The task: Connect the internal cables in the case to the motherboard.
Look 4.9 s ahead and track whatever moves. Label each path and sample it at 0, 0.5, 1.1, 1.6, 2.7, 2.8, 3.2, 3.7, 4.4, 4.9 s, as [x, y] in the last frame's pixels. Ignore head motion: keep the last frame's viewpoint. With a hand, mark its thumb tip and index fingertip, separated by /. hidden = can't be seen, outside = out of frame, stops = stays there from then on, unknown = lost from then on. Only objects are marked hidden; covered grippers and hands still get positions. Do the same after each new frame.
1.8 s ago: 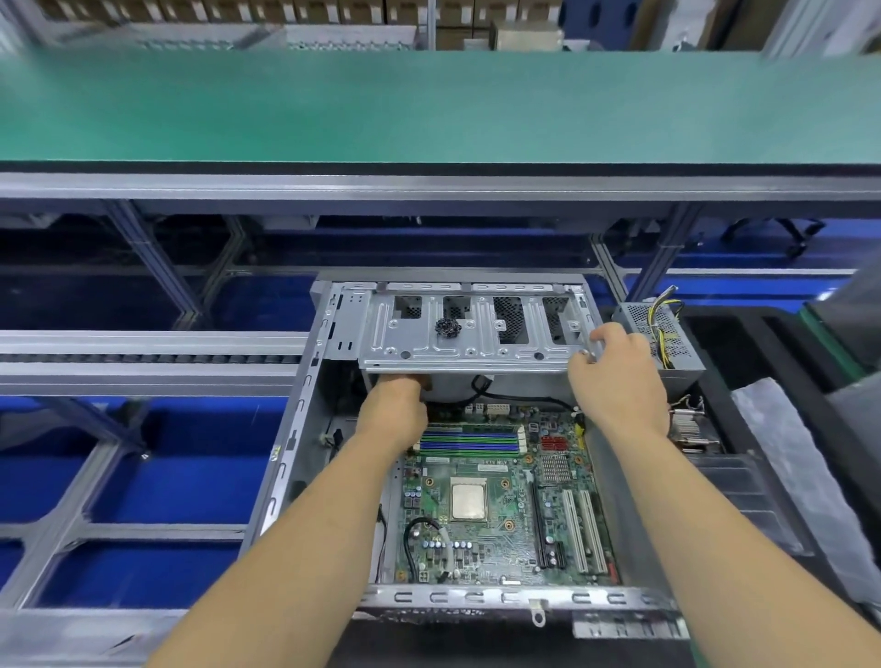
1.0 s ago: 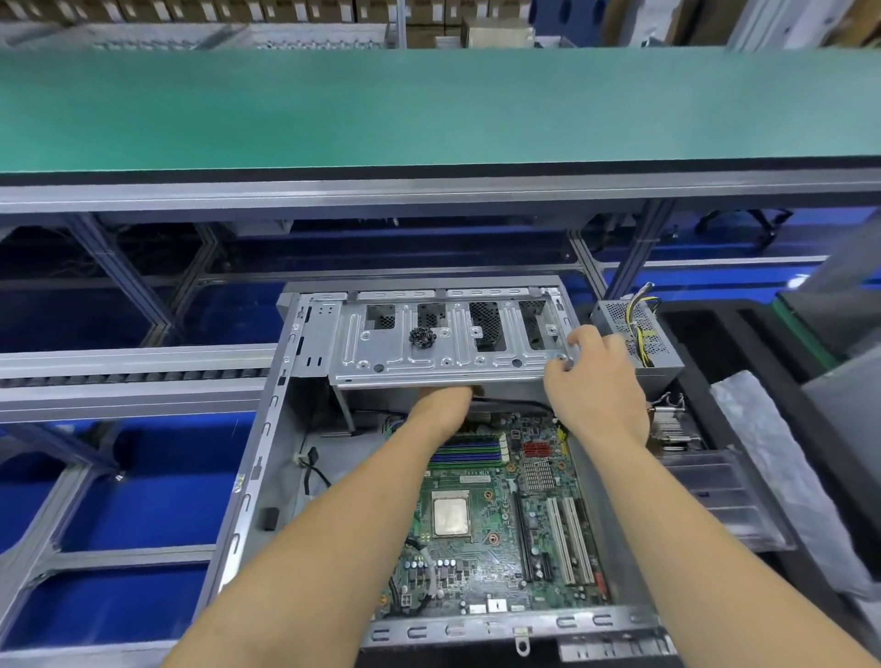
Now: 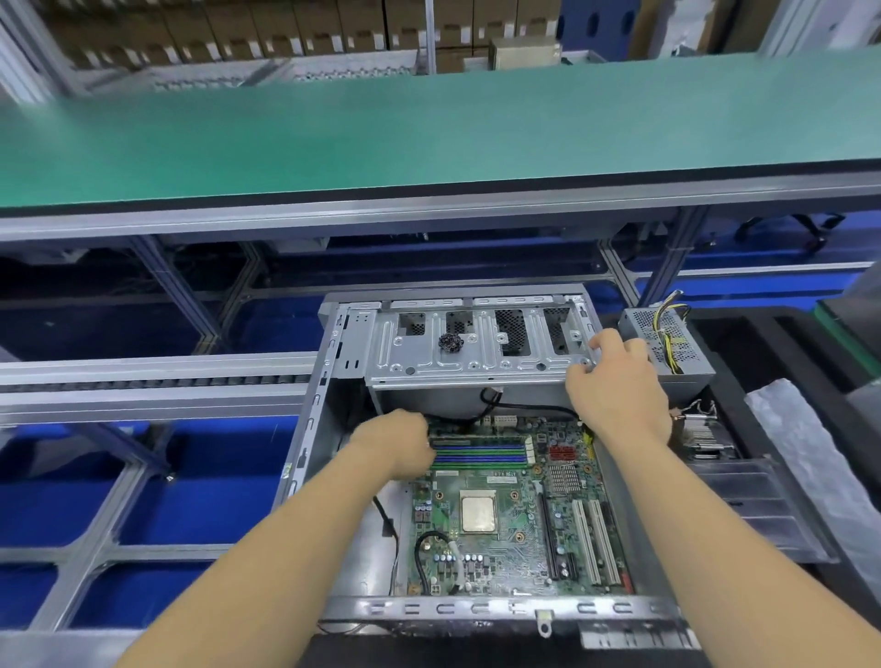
black cable with connector: [452, 420] [443, 418] [450, 416] [456, 425] [459, 419] [451, 416] [465, 418] [470, 417] [465, 420] [462, 419]
thin black wire: [383, 516] [370, 515] [363, 486] [358, 459] hidden hidden hidden hidden [341, 467] [344, 465]
left hand: [420, 446]/[408, 454] [349, 466]/[359, 441] [429, 404]/[402, 428] [453, 443]/[458, 431] [419, 400]/[429, 415] [396, 391]/[413, 402] [391, 431]/[386, 451] [370, 483]/[374, 441] [452, 431]/[433, 502] [449, 490]/[415, 475]
right hand: [585, 363]/[595, 346] [587, 364]/[596, 343] [587, 364]/[597, 346] [455, 441]/[457, 434] [483, 416]/[480, 426] [478, 437]/[479, 446] [537, 435]/[533, 435] [526, 435]/[550, 463] [532, 425]/[538, 435] [503, 465]/[495, 474]

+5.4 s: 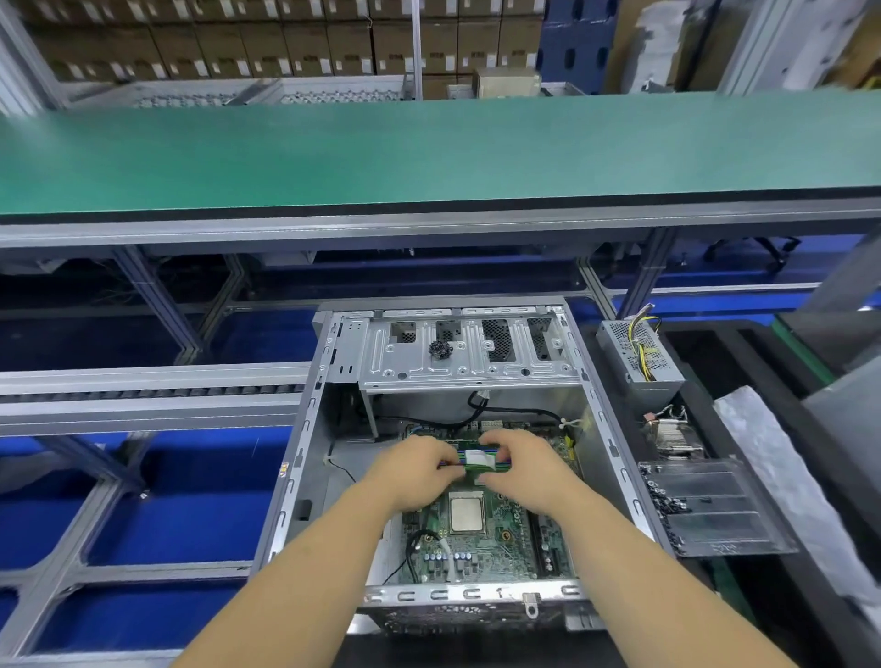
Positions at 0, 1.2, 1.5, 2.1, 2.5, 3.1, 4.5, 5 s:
black cable with connector: [457, 427] [480, 414] [471, 419] stops
left hand: [460, 465]/[452, 477] [492, 444]/[490, 454] [529, 444]/[515, 447] [550, 429]/[552, 434] [548, 417]/[547, 424] [538, 425]/[534, 432] [554, 424]/[558, 423] [549, 428]/[560, 429]
right hand: [480, 476]/[478, 445] [517, 399]/[506, 389] [594, 342]/[585, 352] [587, 347]/[589, 372] stops

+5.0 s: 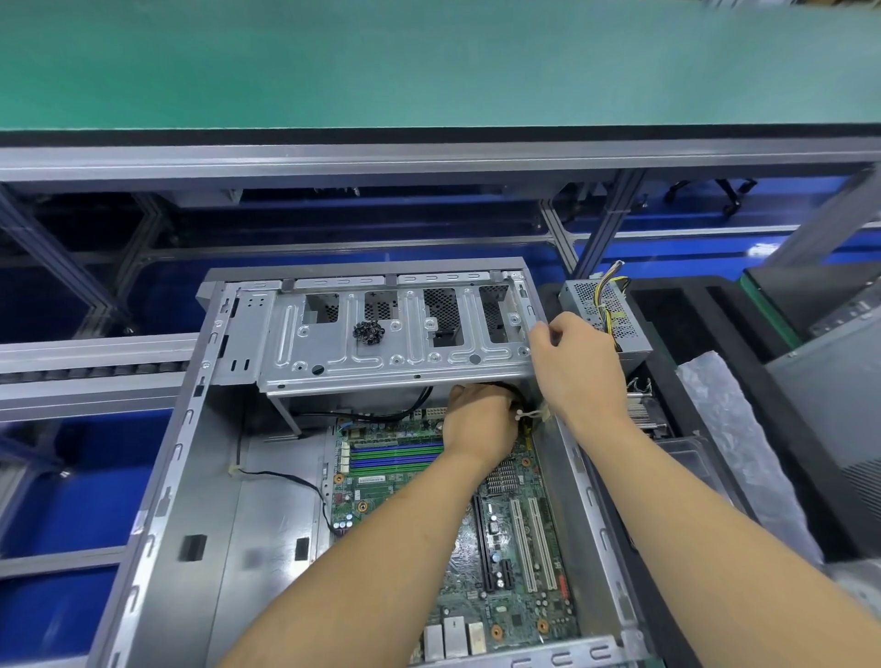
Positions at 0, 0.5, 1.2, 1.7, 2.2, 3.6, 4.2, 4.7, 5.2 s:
black cable with connector: [410, 409] [410, 410] [410, 409] [411, 408] [395, 415] [350, 415] [353, 410] [331, 405] [390, 410]
left hand: [504, 413]/[517, 413] [504, 411]/[513, 418] [506, 418]/[516, 405] [507, 419]/[516, 403] [481, 429]/[487, 413] [315, 441]/[309, 456] [336, 442]/[324, 438] [337, 440]/[325, 424] [371, 427]/[354, 459]
right hand: [545, 323]/[545, 350] [545, 323]/[544, 350] [544, 324]/[547, 349] [543, 323]/[546, 348] [546, 324]/[547, 351] [390, 389]/[398, 405] [388, 410]/[393, 414] [350, 399]/[362, 415] [425, 366]/[416, 374]

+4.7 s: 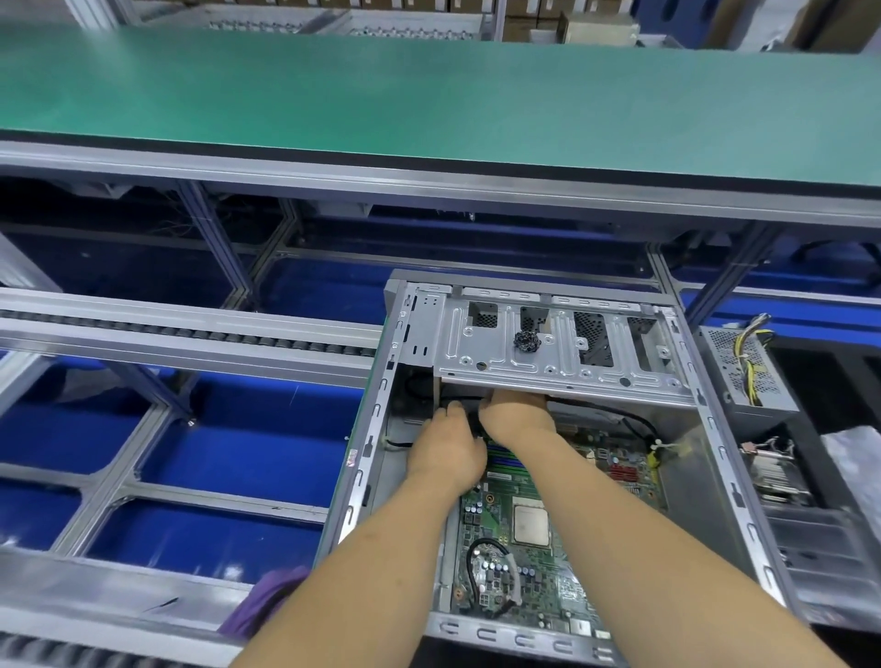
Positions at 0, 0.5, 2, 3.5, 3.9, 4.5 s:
black cable with connector: [468, 402] [531, 416] [567, 406] [512, 418] [509, 397] [522, 418]
left hand: [473, 434]/[460, 418] [509, 428]/[493, 453] [549, 403]/[530, 403] [594, 436]/[578, 408] [584, 423]/[581, 425] [481, 418]/[479, 417]
right hand: [484, 401]/[493, 417] [584, 379]/[569, 386] [669, 376]/[667, 365] [672, 374]/[668, 362] [667, 371]/[667, 363] [664, 368]/[668, 361]

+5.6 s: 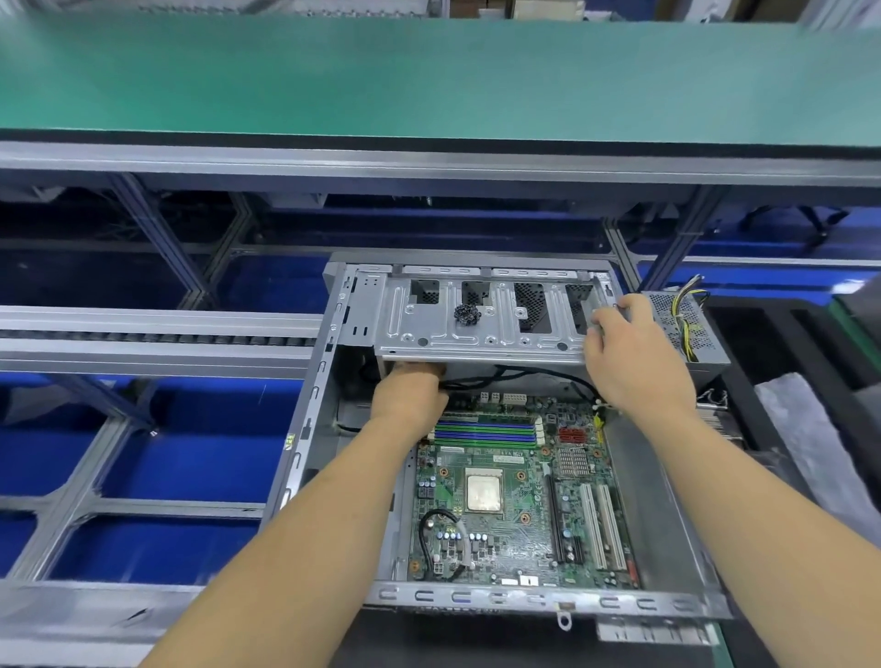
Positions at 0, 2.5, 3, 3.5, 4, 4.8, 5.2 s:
black cable with connector: [471, 384] [472, 375] [506, 390] stops
dark cable with yellow connector: hidden [460, 384] [437, 404] [426, 402] [419, 399] [446, 419] [445, 413]
thin black wire: [347, 428] [347, 428] [390, 470] [431, 510] [421, 506] [418, 464] [418, 464]
left hand: [435, 391]/[428, 394] [409, 400]/[424, 403] [385, 430]/[395, 423] [401, 503]/[390, 491] [389, 501]/[393, 490] [402, 420]/[426, 414] [422, 374]/[432, 390]
right hand: [596, 327]/[602, 326] [499, 359]/[521, 390] [492, 424]/[476, 418] [445, 413]/[442, 403] [428, 381]/[446, 394] [461, 432]/[468, 440] [463, 419]/[466, 426]

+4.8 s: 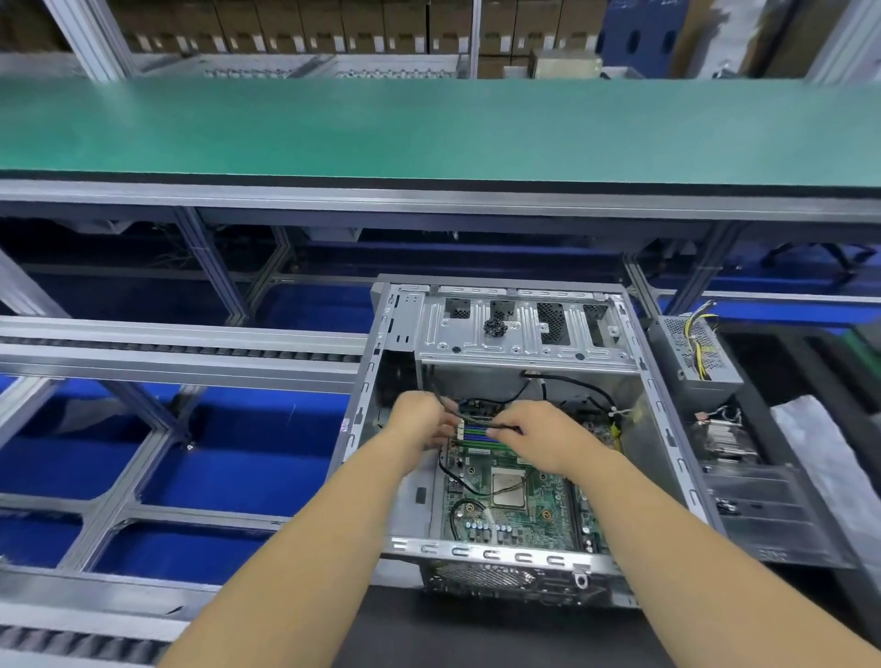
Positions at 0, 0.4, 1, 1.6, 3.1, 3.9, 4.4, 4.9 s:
dark cable with yellow connector: [475, 421] [475, 412] [541, 371] [465, 418] [491, 452] [501, 458] [496, 461] [492, 460]
left hand: [436, 420]/[457, 416] [457, 375]/[465, 389] [521, 374]/[498, 394] [594, 446]/[567, 456] [644, 557]/[635, 551] [652, 561]/[633, 546] [644, 557]/[638, 549] [645, 560]/[637, 548]
right hand: [488, 432]/[494, 442] [491, 421]/[493, 427] [594, 330]/[570, 336] [614, 346]/[605, 358] [616, 342]/[619, 365] stops

